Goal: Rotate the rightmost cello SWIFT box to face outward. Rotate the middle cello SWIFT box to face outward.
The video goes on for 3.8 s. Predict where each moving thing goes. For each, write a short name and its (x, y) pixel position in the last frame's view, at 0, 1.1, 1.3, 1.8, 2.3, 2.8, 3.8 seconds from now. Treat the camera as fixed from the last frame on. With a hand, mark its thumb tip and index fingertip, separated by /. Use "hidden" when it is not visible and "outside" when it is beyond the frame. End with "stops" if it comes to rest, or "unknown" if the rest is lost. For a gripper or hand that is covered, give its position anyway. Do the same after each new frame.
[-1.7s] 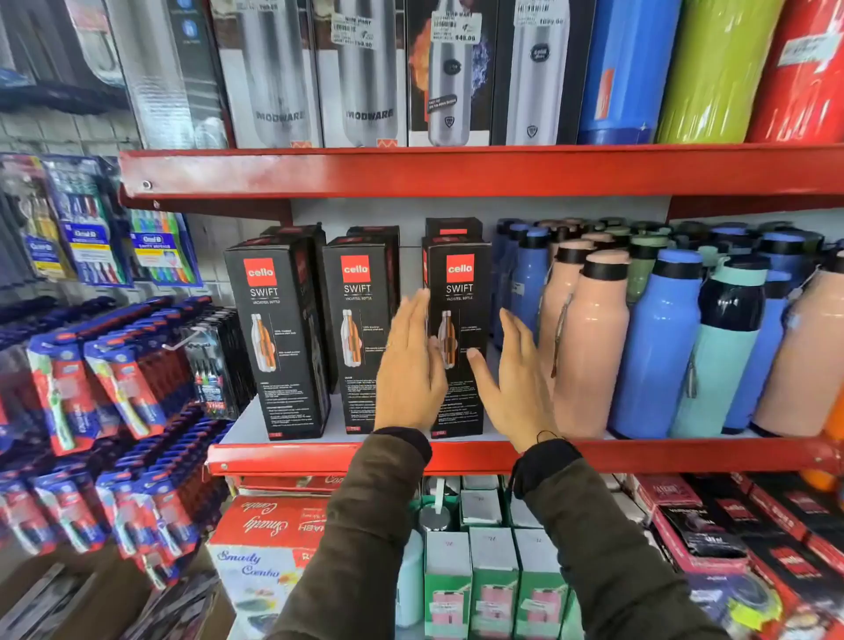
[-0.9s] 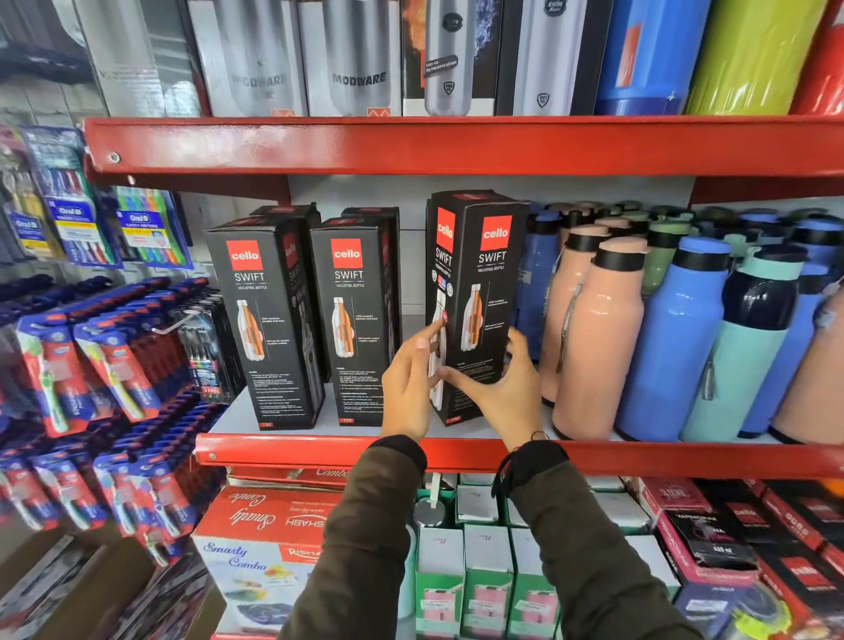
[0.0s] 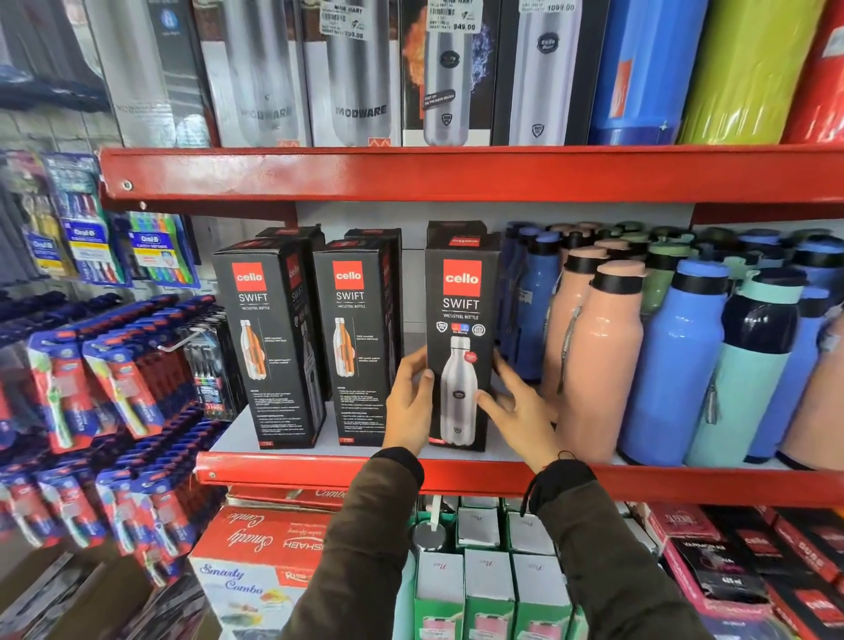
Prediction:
left hand: (427, 375)/(431, 351) (421, 384)/(424, 364) (409, 381)/(411, 360) (342, 368)/(321, 341) (307, 366)/(325, 348) (311, 370)/(316, 343) (328, 384)/(330, 365)
right hand: (474, 397)/(490, 352) (479, 392)/(487, 373) (473, 381)/(480, 372) (385, 385)/(398, 354) (343, 390)/(382, 342) (343, 388)/(399, 338) (381, 392)/(392, 353)

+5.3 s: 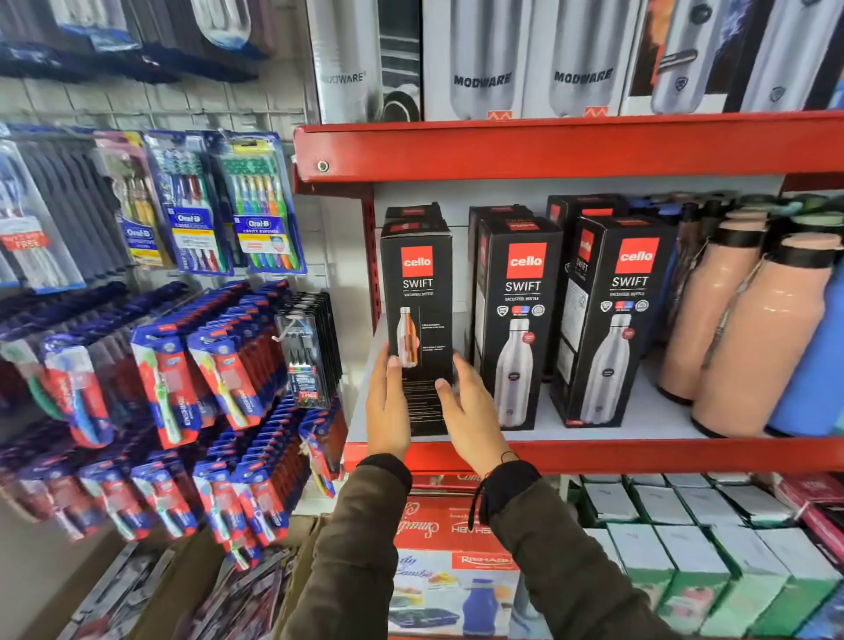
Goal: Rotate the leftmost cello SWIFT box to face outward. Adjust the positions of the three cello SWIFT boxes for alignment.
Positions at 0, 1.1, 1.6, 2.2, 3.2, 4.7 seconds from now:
left hand: (393, 361)/(388, 343) (376, 359)/(384, 341) (386, 364)/(388, 345) (385, 369)/(388, 353) (402, 400)/(394, 378) (490, 381)/(481, 365)
right hand: (441, 380)/(452, 349) (417, 379)/(449, 320) (440, 379)/(443, 329) (441, 364)/(445, 339) (492, 384)/(491, 359) (551, 387)/(549, 373)

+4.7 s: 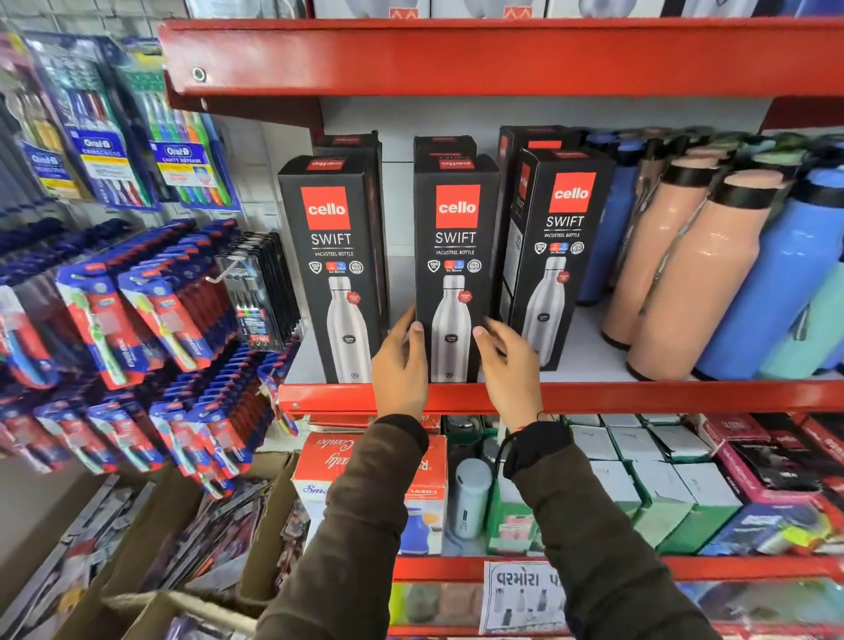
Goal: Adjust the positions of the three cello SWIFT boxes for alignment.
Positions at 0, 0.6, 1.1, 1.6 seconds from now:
left hand: (417, 325)/(413, 308) (456, 346)/(444, 310) (521, 320)/(501, 300) (511, 328)/(502, 315)
right hand: (479, 330)/(482, 317) (536, 336)/(532, 326) (563, 323)/(565, 311) (569, 330)/(567, 319)

